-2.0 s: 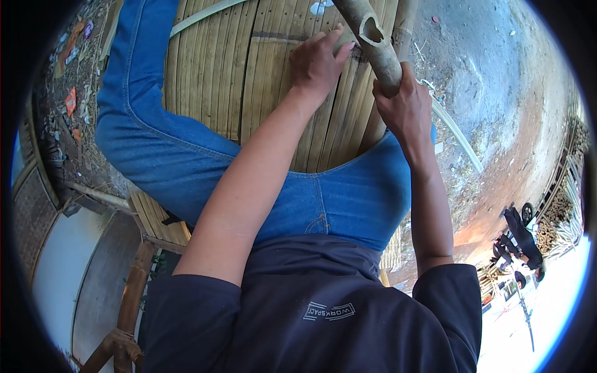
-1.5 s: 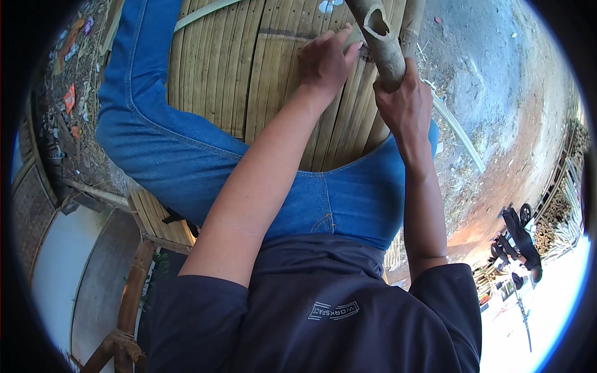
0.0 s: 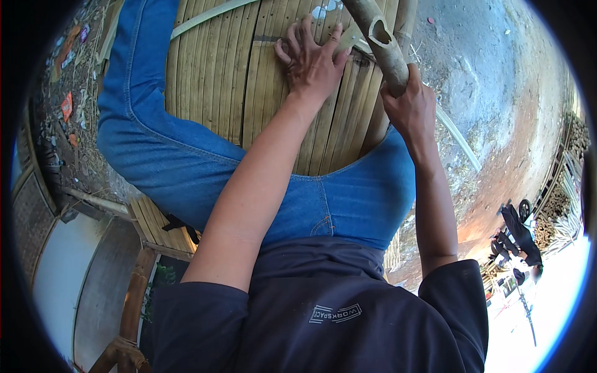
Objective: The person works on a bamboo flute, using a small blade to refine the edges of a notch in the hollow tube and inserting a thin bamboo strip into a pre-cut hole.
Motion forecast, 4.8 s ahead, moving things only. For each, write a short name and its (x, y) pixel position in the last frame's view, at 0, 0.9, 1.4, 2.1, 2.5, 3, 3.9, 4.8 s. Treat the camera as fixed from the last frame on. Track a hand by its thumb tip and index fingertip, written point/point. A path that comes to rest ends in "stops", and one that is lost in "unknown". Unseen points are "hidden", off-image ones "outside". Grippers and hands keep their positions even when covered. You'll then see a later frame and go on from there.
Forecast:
hollow bamboo tube with a notch: (378, 31) (365, 41) (367, 41) (371, 38) (368, 33) (362, 34) (357, 31) (397, 32)
thin bamboo strip with a short nailed crosspiece: (437, 110) (423, 90) (423, 90) (425, 89) (421, 87) (413, 80) (418, 84) (400, 72)
left hand: (345, 48)/(342, 28) (346, 52)/(337, 45) (346, 52)/(339, 33) (346, 51)/(340, 26) (345, 51)/(341, 26) (346, 54)/(340, 29) (344, 54)/(340, 29) (344, 48)/(327, 37)
right hand: (388, 84)/(402, 74) (386, 93)/(398, 81) (386, 93)/(399, 82) (388, 90)/(402, 78) (382, 90)/(398, 80) (381, 91)/(397, 78) (378, 88)/(394, 76) (406, 82)/(414, 68)

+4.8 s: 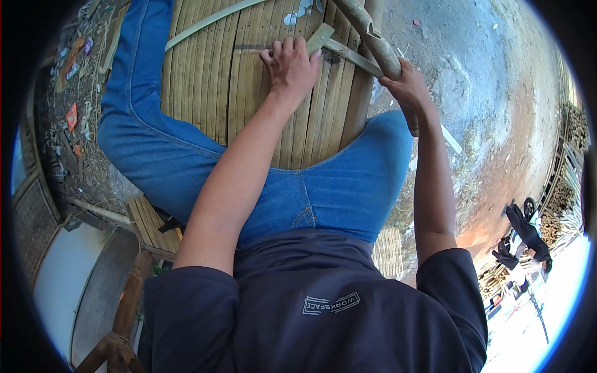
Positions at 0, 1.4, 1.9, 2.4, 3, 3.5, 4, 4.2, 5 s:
hollow bamboo tube with a notch: (368, 31) (523, 154) (524, 139) (507, 109) (519, 129) (510, 140) (524, 158) (497, 150) (512, 161)
thin bamboo strip with a short nailed crosspiece: (373, 69) (369, 175) (357, 152) (302, 118) hidden hidden hidden hidden hidden
left hand: (318, 52)/(301, 43) (480, 205)/(472, 192) (473, 211)/(460, 193) (458, 196)/(441, 141) (535, 197)/(562, 129) (492, 253)/(550, 178) unknown
right hand: (381, 77)/(389, 64) (470, 131)/(488, 134) (468, 120)/(484, 117) (441, 100)/(462, 99) (437, 99)/(453, 102) (412, 121)/(428, 115) (370, 166)/(413, 132) (343, 161)/(382, 133) (372, 166)/(420, 144)

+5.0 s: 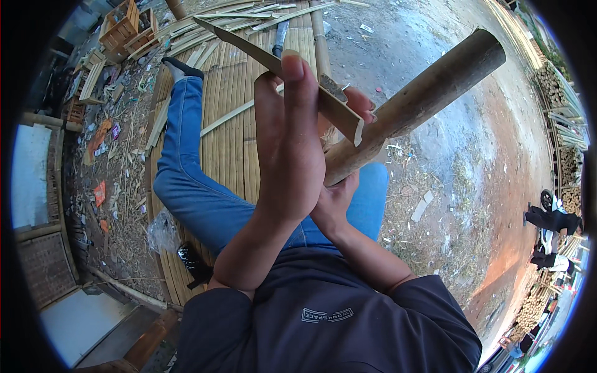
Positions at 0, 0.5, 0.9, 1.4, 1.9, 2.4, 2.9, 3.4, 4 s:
hollow bamboo tube with a notch: (384, 125) (384, 124) (379, 112) (451, 166) (472, 163) (509, 172) (531, 187) (522, 182) (454, 187)
thin bamboo strip with a short nailed crosspiece: (267, 59) (272, 43) (281, 40) (317, 40) (369, 49) (391, 62) (388, 68) (378, 76) (372, 82)
left hand: (255, 67)/(317, 62) (278, 55)/(314, 53) (280, 55)/(322, 50) (328, 60)/(346, 60) (407, 80)/(380, 74) (438, 113)/(419, 97) (440, 132)/(404, 99) (415, 139)/(393, 115) (394, 137)/(386, 118)
right hand: (303, 159)/(328, 145) (301, 158)/(331, 141) (308, 164)/(334, 144) (400, 216)/(419, 188) (426, 231)/(452, 194) (471, 253)/(511, 201) (482, 251)/(520, 200) (473, 249)/(505, 206) (448, 272)/(483, 209)

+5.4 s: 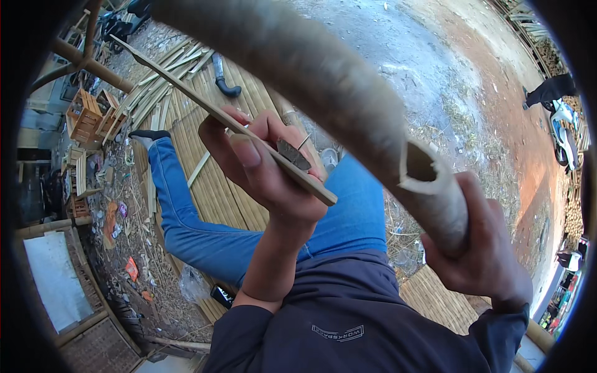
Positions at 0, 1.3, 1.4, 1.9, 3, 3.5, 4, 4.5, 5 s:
hollow bamboo tube with a notch: (392, 149) (493, 146) (399, 182) (415, 169) (474, 135) (412, 180) (422, 175) (423, 173) (434, 167)
thin bamboo strip with a short nailed crosspiece: (216, 111) (210, 117) (213, 113) (214, 114) (226, 99) (226, 101) (221, 103) (201, 107) (181, 116)
left hand: (210, 150)/(243, 107) (203, 164)/(239, 108) (201, 162)/(242, 108) (194, 161)/(244, 106) (209, 147)/(250, 100) (203, 150)/(242, 105) (194, 153)/(237, 97) (179, 148)/(226, 102) (157, 170)/(206, 91)
right hand: (432, 235)/(444, 162) (471, 261)/(489, 171) (456, 271)/(468, 178) (467, 270)/(475, 174) (482, 270)/(496, 168) (468, 283)/(476, 188) (473, 276)/(483, 188) (454, 283)/(458, 199) (439, 280)/(452, 194)

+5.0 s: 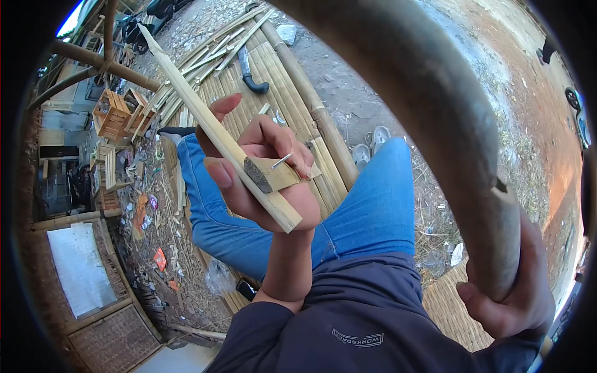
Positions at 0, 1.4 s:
hollow bamboo tube with a notch: (469, 173) (507, 143)
thin bamboo strip with a short nailed crosspiece: (203, 115) (247, 92)
left hand: (178, 170)/(230, 88) (257, 134)/(253, 62)
right hand: (463, 296)/(486, 203) (459, 274)/(466, 210)

